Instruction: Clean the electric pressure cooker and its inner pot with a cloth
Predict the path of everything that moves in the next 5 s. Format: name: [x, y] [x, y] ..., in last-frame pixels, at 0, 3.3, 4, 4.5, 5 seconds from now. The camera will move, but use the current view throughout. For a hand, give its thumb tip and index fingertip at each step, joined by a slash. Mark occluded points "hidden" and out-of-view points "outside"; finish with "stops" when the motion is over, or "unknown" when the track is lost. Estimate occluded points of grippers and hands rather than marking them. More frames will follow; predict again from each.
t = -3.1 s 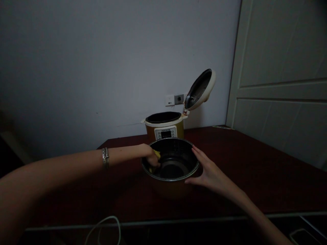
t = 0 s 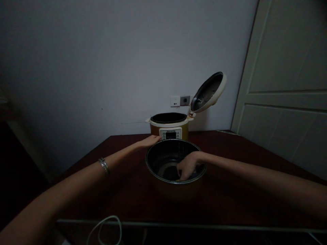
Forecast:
yellow and black cloth: hidden hidden hidden [158, 171] [169, 148]

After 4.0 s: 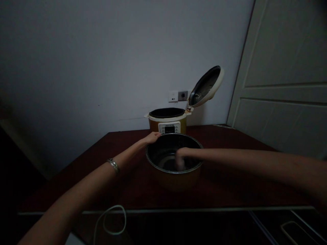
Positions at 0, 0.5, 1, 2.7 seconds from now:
yellow and black cloth: hidden [159, 163] [168, 142] hidden

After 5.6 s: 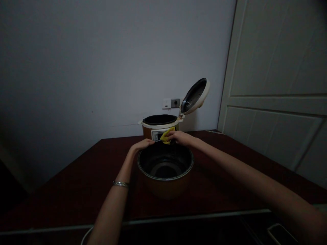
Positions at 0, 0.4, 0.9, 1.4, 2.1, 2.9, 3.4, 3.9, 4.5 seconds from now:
yellow and black cloth: [167, 136] [182, 143] [190, 166] [169, 177] [190, 180] [167, 181] [144, 162] [149, 146] [179, 142]
right hand: [177, 140]/[167, 142] [192, 147]/[182, 149] [185, 182]/[182, 177] [173, 188]/[172, 172] [195, 150]/[192, 145] [188, 159]/[187, 148] stops

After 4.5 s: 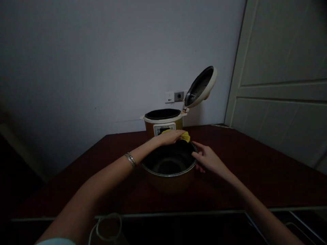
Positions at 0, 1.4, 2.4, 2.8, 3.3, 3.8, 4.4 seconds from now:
golden inner pot: [169, 164] [168, 165] [168, 165] [168, 165] [168, 164] [165, 158] [161, 156]
yellow and black cloth: [181, 137] [177, 120] [180, 128] [217, 118] [208, 138] [199, 127] [155, 144]
left hand: [181, 139]/[187, 133] [179, 110]/[180, 118] [181, 127]/[181, 115] [172, 154]/[170, 151] [185, 178]/[171, 175] [148, 153]/[144, 167] [138, 153]/[144, 164]
right hand: [192, 154]/[190, 142] [177, 128]/[177, 109] [177, 124]/[176, 126] [212, 111]/[212, 108] [204, 132]/[211, 129] [195, 121]/[196, 118] [154, 159]/[137, 148]

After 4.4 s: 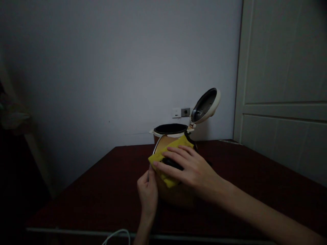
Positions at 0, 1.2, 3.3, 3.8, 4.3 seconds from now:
golden inner pot: [175, 171] [172, 163] [174, 160] [170, 155] hidden
yellow and black cloth: [171, 159] [170, 157] hidden [209, 139] [210, 158]
left hand: [154, 166]/[158, 177] [155, 173]/[161, 176] [150, 161]/[156, 157] [152, 159]/[157, 153] unknown
right hand: [171, 173]/[156, 162] [170, 180]/[156, 165] unknown

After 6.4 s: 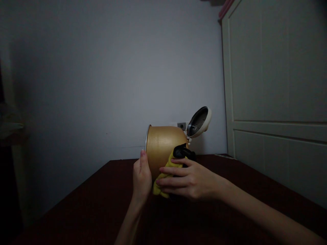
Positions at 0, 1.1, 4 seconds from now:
golden inner pot: [166, 155] [181, 182] [178, 169]
yellow and black cloth: [172, 167] [175, 148] [191, 195]
left hand: [147, 150]/[156, 161] [160, 172]/[166, 183] [149, 164]/[155, 161]
right hand: [173, 190]/[163, 191] [175, 149]/[166, 144] [188, 221]/[172, 215]

